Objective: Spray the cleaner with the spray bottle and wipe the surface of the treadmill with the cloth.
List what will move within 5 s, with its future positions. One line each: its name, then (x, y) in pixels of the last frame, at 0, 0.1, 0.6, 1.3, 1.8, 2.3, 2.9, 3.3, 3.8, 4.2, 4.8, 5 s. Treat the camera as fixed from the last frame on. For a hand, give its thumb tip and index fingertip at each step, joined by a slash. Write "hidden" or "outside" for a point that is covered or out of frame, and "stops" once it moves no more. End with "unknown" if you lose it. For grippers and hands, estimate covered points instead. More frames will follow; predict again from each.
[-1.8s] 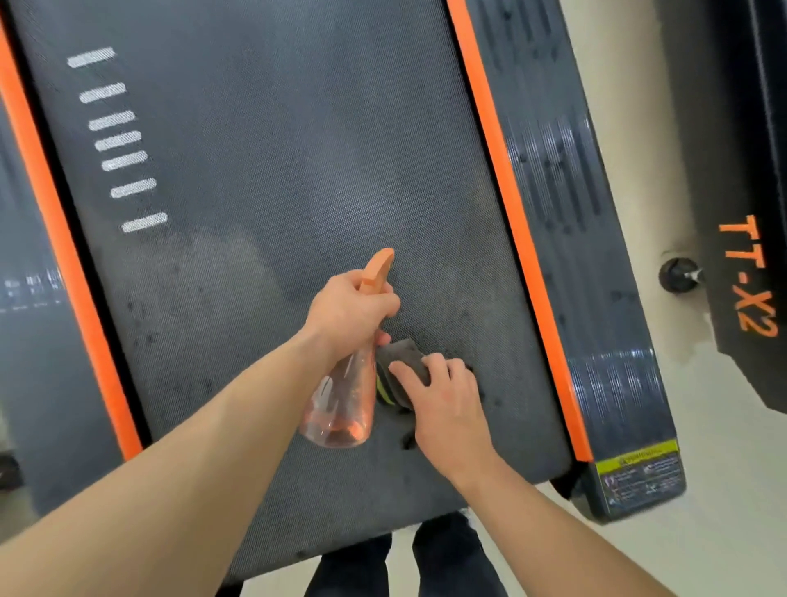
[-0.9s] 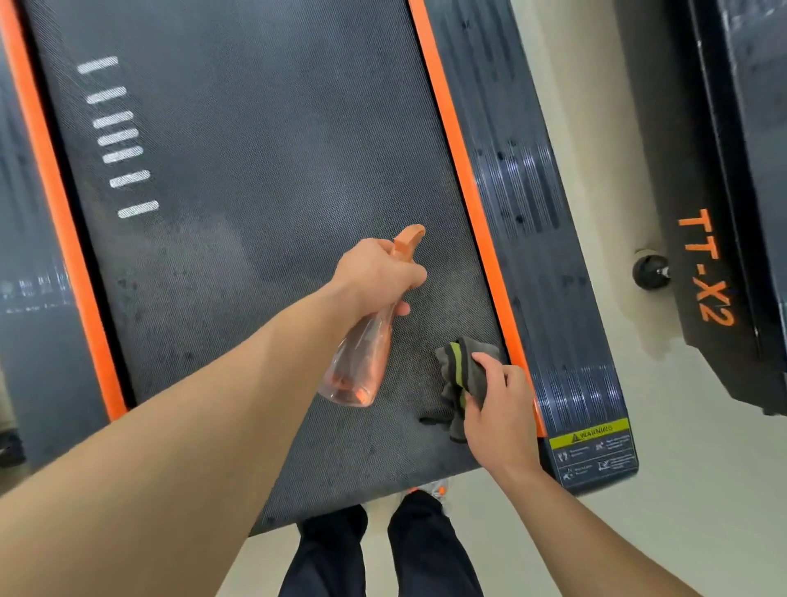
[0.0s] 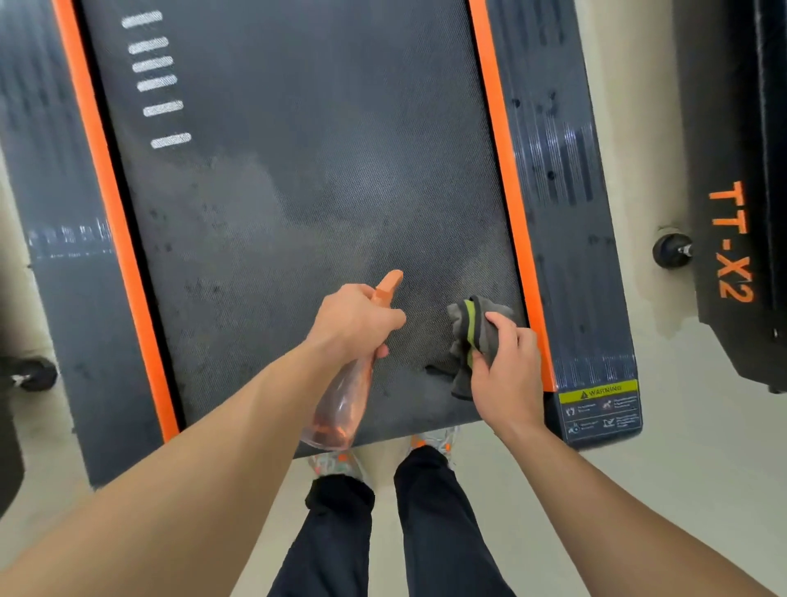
orange translucent spray bottle: (352, 375) (343, 376) (328, 309) (339, 246) (329, 259) (264, 321) (235, 334) (230, 345) (212, 346) (179, 321) (156, 320) (146, 325)
gray and green cloth: (476, 341) (477, 329) (437, 126) (415, 111) (435, 99) (350, 218) (293, 264) (289, 263) (270, 256) (214, 215) (132, 122) (145, 168)
left hand: (396, 315)/(391, 313) (387, 315)/(382, 314) (359, 246)/(359, 233) (367, 189)/(363, 183) (351, 206)/(350, 192) (274, 267)/(279, 252) (223, 282)/(220, 278) (221, 291)/(219, 295) (190, 294)/(191, 294) (145, 262)/(147, 261) (122, 262)/(128, 258) (119, 262)/(114, 260)
right hand: (478, 349)/(489, 313) (476, 338)/(490, 304) (444, 139)/(450, 101) (407, 115)/(424, 79) (430, 103)/(451, 71) (353, 225)/(346, 193) (297, 275)/(290, 245) (292, 276)/(289, 244) (276, 271)/(269, 240) (213, 227)/(205, 197) (130, 139)/(127, 116) (146, 181)/(134, 154)

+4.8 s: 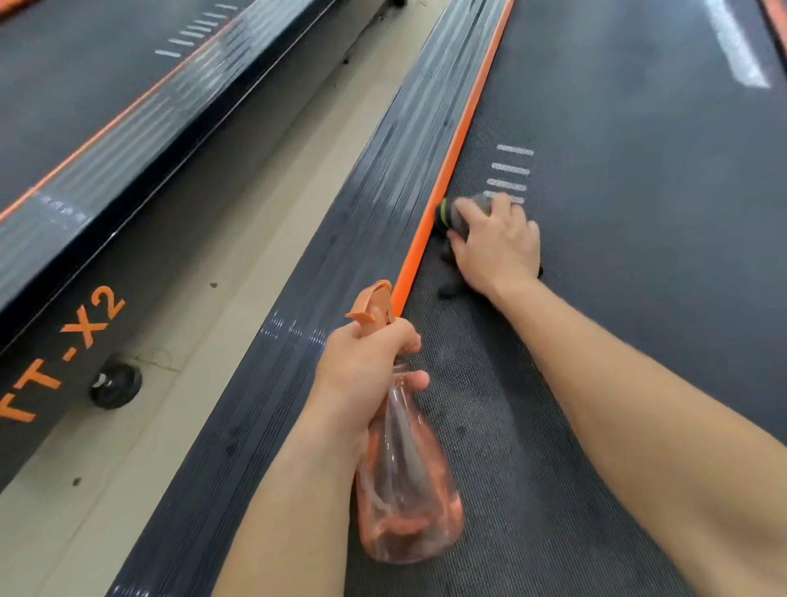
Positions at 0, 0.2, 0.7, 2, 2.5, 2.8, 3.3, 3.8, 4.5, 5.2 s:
orange translucent spray bottle: (398, 437) (385, 436) (386, 430) (390, 337) (393, 359) (368, 402) (371, 559) outside outside outside
gray and green cloth: (465, 224) (451, 263) (447, 277) (479, 270) (454, 245) (465, 250) (554, 368) (514, 575) (515, 555) (501, 372)
left hand: (427, 340)/(418, 338) (418, 338)/(406, 332) (413, 336)/(404, 338) (433, 263)/(429, 266) (420, 270)/(416, 275) (410, 306)/(408, 304) (414, 436)/(410, 425) (459, 562)/(443, 558) (411, 584)/(405, 584) (407, 589)/(398, 596)
right hand: (451, 235)/(461, 218) (443, 275)/(449, 247) (439, 296)/(447, 271) (471, 280)/(485, 249) (445, 255)/(455, 237) (457, 256)/(465, 231) (547, 385)/(558, 349) outside/(515, 541) (516, 587)/(524, 519) (489, 375)/(506, 337)

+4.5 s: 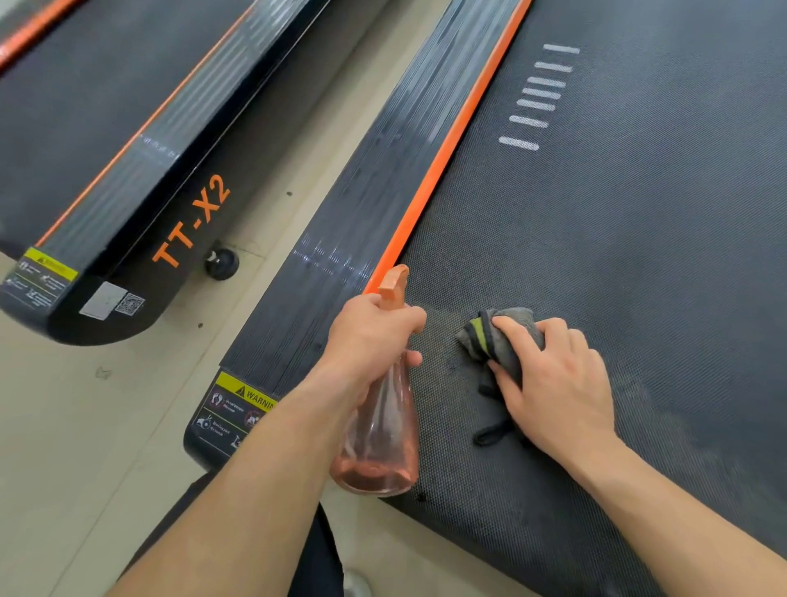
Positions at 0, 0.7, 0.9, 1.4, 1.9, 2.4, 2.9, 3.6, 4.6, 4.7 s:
orange translucent spray bottle: (382, 396) (375, 393) (368, 381) (339, 362) (330, 412) (334, 512) (301, 569) (228, 552) (394, 560) (396, 572)
gray and green cloth: (499, 345) (509, 229) (424, 259) (425, 270) (443, 334) (472, 486) (481, 482) (352, 413) (643, 537) (635, 541)
left hand: (418, 323)/(414, 323) (414, 317)/(408, 317) (405, 299)/(399, 301) (368, 282)/(368, 275) (351, 328)/(343, 320) (373, 447)/(374, 429) (350, 475)/(352, 471) (267, 487)/(284, 458) (456, 492)/(465, 479) (461, 495)/(475, 479)
right hand: (497, 364)/(509, 322) (497, 228)/(516, 201) (417, 280)/(427, 258) (425, 286)/(435, 263) (442, 356)/(444, 318) (467, 502)/(477, 451) (469, 486)/(494, 442) (354, 435)/(348, 394) (634, 536)/(662, 497) (618, 541)/(648, 501)

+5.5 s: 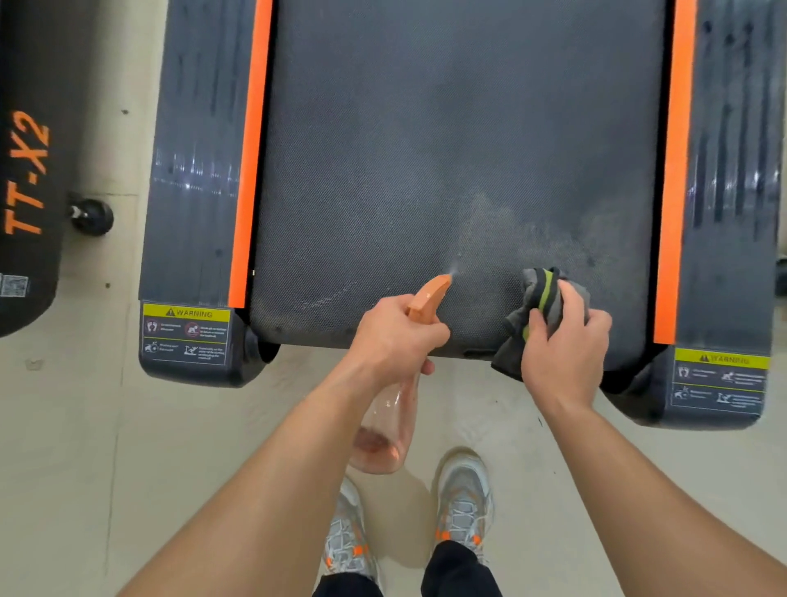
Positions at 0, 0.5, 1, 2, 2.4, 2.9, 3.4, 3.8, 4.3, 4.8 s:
orange translucent spray bottle: (396, 388) (412, 337) (347, 302) (275, 327) (281, 338) (338, 342) (458, 372) (517, 390) (559, 353) (554, 350)
gray and green cloth: (539, 318) (547, 217) (468, 208) (397, 165) (397, 258) (409, 316) (507, 409) (609, 414) (632, 407) (638, 394)
left hand: (436, 333)/(435, 332) (451, 281)/(453, 256) (374, 243)/(375, 218) (300, 266)/(291, 242) (307, 279)/(304, 250) (376, 288)/(389, 261) (508, 327)/(514, 315) (568, 347)/(568, 348) (627, 316)/(611, 312) (619, 313)/(618, 307)
right hand: (534, 313)/(562, 284) (544, 216)/(570, 184) (467, 222)/(468, 187) (386, 169)/(398, 141) (398, 268)/(397, 241) (419, 325)/(409, 304) (498, 422)/(513, 390) (607, 409)/(629, 385) (634, 402)/(656, 377) (644, 386)/(662, 362)

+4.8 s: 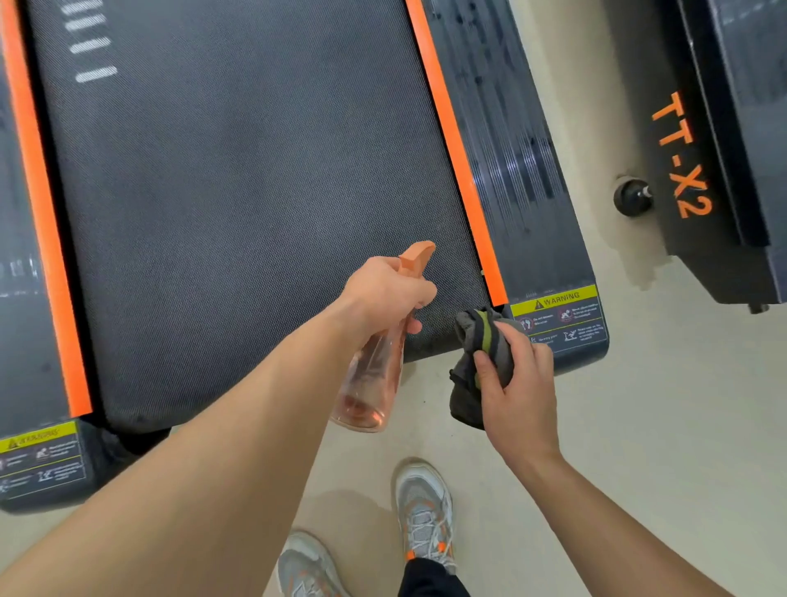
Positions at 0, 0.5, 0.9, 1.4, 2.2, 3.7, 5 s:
orange translucent spray bottle: (379, 351) (346, 446) (322, 452) (302, 337) (308, 326) (276, 330) (303, 327)
gray and green cloth: (480, 362) (483, 379) (468, 349) (396, 220) (388, 229) (397, 340) (424, 318)
left hand: (425, 295)/(424, 290) (401, 384)/(396, 384) (369, 388)/(369, 381) (343, 289)/(351, 260) (345, 275)/(350, 250) (314, 275)/(313, 235) (341, 278)/(338, 216)
right hand: (480, 353)/(492, 324) (486, 369)/(499, 339) (468, 341)/(486, 312) (390, 235)/(407, 211) (386, 239)/(393, 214) (391, 324)/(373, 309) (417, 364)/(415, 324)

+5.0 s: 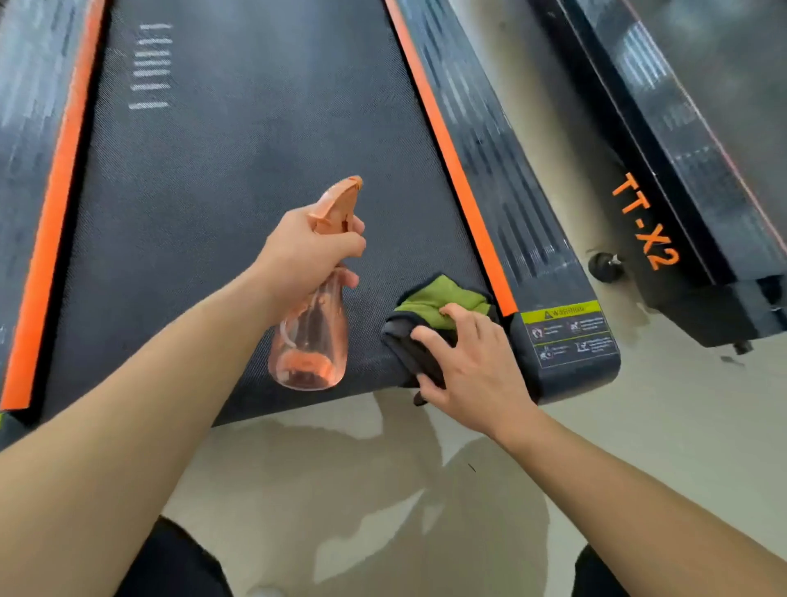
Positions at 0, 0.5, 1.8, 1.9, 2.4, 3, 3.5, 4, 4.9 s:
orange translucent spray bottle: (318, 298) (309, 289) (306, 348) (282, 363) (248, 483) (324, 474) (398, 453) (355, 482) (207, 490)
gray and green cloth: (435, 322) (436, 361) (448, 311) (449, 307) (376, 340) (477, 388) (457, 448) (419, 445) (323, 375)
left hand: (366, 245)/(370, 187) (354, 236)/(353, 186) (348, 298)/(352, 264) (319, 309)/(326, 279) (283, 412)/(280, 334) (356, 431)/(378, 375) (449, 421)/(450, 418) (406, 443)/(403, 438) (247, 447)/(275, 395)
right hand: (426, 376)/(425, 330) (428, 362)/(400, 314) (413, 330)/(425, 265) (413, 320)/(443, 264) (335, 363)/(360, 303) (464, 389)/(504, 359) (464, 425)/(485, 427) (440, 423)/(456, 431) (304, 398)/(329, 361)

